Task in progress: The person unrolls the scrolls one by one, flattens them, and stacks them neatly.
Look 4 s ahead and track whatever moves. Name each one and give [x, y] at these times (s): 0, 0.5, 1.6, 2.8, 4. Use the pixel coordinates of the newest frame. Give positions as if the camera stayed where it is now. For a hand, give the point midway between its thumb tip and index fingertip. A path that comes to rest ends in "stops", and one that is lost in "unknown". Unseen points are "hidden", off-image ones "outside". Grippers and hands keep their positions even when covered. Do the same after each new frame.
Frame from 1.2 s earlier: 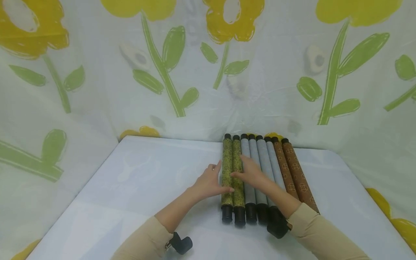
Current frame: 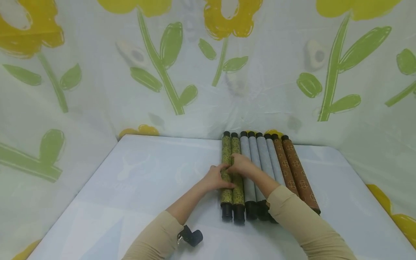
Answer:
green patterned scroll: [232, 176] [228, 175] [217, 176] [192, 175] [176, 172]
left hand: [231, 175] [228, 177] [217, 175] [190, 175] [172, 171]
right hand: [229, 163] [225, 163] [214, 166] [189, 166] [173, 165]

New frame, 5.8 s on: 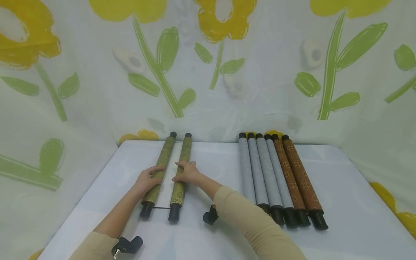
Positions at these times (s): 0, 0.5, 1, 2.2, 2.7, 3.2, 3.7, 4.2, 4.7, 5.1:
left hand: [160, 175] [157, 175] [157, 173] [159, 179] [153, 178] [146, 176] [145, 177] [141, 176] [141, 177] [136, 176]
right hand: [173, 171] [178, 169] [177, 170] [182, 171] [189, 170] [191, 171] [194, 173] [201, 172] [204, 175] [200, 175]

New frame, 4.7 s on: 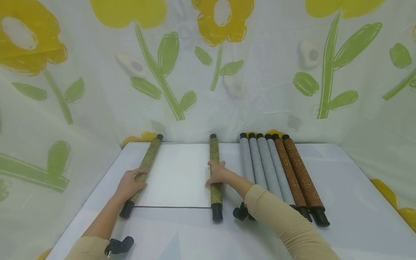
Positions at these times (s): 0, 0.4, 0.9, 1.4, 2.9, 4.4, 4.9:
left hand: [144, 178] [139, 178] [136, 178] [131, 177] [124, 178] [114, 180] [107, 180]
right hand: [206, 175] [202, 175] [200, 175] [206, 174] [213, 174] [220, 177] [224, 178]

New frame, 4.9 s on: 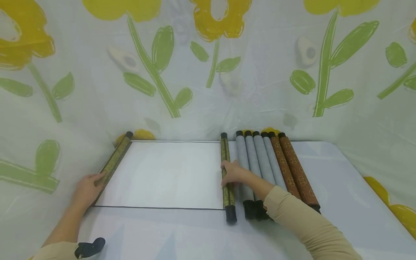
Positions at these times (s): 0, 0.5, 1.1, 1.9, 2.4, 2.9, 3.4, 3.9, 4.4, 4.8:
left hand: [100, 180] [96, 178] [93, 180] [107, 169] [115, 166] [128, 164] [144, 161] [160, 161] [176, 165] [186, 169]
right hand: [220, 177] [224, 175] [225, 177] [225, 172] [229, 164] [237, 157] [245, 158] [252, 161] [251, 165] [248, 167]

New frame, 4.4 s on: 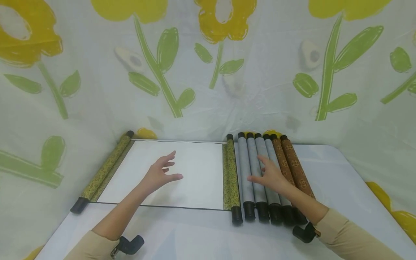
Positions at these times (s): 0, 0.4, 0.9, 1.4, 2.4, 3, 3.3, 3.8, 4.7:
left hand: [178, 164] [187, 168] [199, 171] [216, 175] [236, 166] [245, 162] [250, 167] [253, 171] [254, 166]

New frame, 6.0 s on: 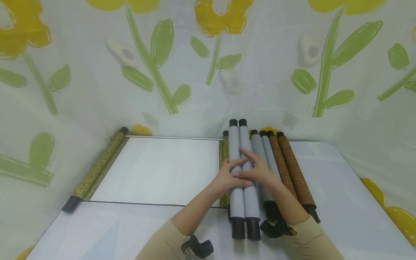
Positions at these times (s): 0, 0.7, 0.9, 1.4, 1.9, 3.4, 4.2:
light grey scroll: [242, 176] [235, 181] [234, 182] [234, 182] [234, 183] [230, 184] [228, 184]
left hand: [247, 169] [236, 172] [232, 171] [233, 171] [228, 171] [217, 172] [209, 173]
right hand: [237, 159] [235, 163] [238, 165] [236, 165] [240, 165] [240, 168] [243, 168]

